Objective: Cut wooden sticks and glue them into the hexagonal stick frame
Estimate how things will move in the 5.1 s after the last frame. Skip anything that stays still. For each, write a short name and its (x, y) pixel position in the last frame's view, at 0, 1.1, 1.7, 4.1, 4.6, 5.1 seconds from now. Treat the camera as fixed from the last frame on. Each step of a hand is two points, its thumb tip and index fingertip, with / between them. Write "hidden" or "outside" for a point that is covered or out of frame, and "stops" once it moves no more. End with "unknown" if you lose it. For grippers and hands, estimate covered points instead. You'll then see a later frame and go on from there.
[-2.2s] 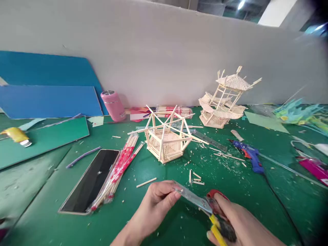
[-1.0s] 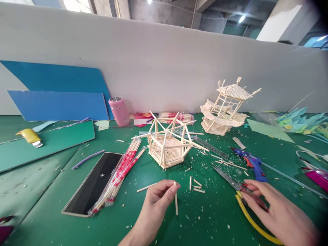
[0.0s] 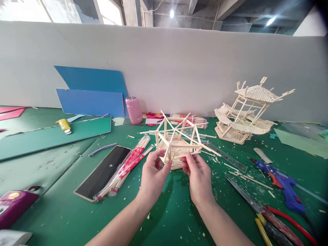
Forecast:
scissors with red and yellow handles: (261, 213) (261, 213) (261, 213) hidden (222, 214) (233, 206)
short wooden stick: (178, 154) (178, 152) (180, 152) (184, 188) (186, 206) (180, 218)
left hand: (173, 160)/(170, 152) (178, 154)/(178, 154) (179, 154)/(176, 160) (188, 188)/(195, 194) (178, 188)/(180, 197) (174, 210)/(175, 220)

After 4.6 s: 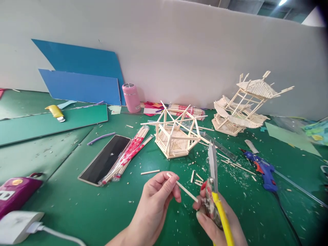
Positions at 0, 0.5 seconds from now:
scissors with red and yellow handles: (214, 195) (224, 189)
short wooden stick: (184, 189) (179, 198)
left hand: (178, 175)/(180, 183) (175, 193)/(175, 200)
right hand: (195, 209)/(201, 194) (198, 191)/(206, 187)

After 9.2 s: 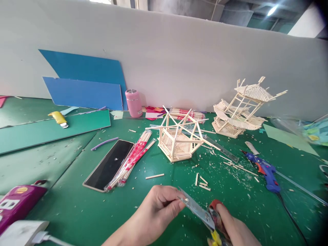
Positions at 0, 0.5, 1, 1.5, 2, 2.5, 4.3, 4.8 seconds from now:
scissors with red and yellow handles: hidden hidden (215, 224) (212, 215) (212, 219) (213, 223) hidden (247, 190)
short wooden stick: (181, 200) (182, 209) (180, 197) (181, 192) (182, 199) (181, 199) hidden (194, 175)
left hand: (190, 202)/(197, 216) (192, 213)/(196, 233) (185, 199)/(186, 218) (184, 195)/(190, 205) (187, 201)/(196, 212) (188, 203)/(193, 216) (180, 200)/(173, 210) (195, 176)/(194, 190)

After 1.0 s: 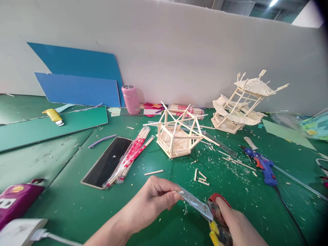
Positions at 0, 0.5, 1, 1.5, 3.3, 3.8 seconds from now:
scissors with red and yellow handles: (214, 218) (211, 209) (211, 213) (211, 217) hidden (245, 185)
short wooden stick: (179, 193) (179, 188) (180, 195) (179, 195) hidden (193, 171)
left hand: (184, 195)/(184, 213) (182, 191)/(188, 200) (185, 196)/(194, 207) (186, 198)/(192, 212) (179, 196)/(172, 205) (194, 172)/(193, 185)
right hand: (214, 238)/(209, 209) (208, 228)/(208, 207) unknown

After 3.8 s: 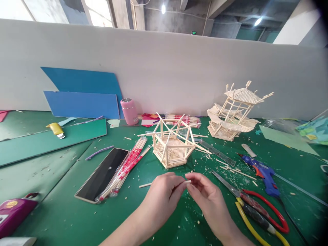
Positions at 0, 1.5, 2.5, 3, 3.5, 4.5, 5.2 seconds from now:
short wooden stick: (186, 182) (180, 158) (175, 151) stops
left hand: (187, 183)/(186, 197) (182, 151)/(183, 159) (172, 152)/(174, 149) stops
right hand: (188, 185)/(184, 179) (183, 151)/(179, 155) (183, 148)/(179, 152) stops

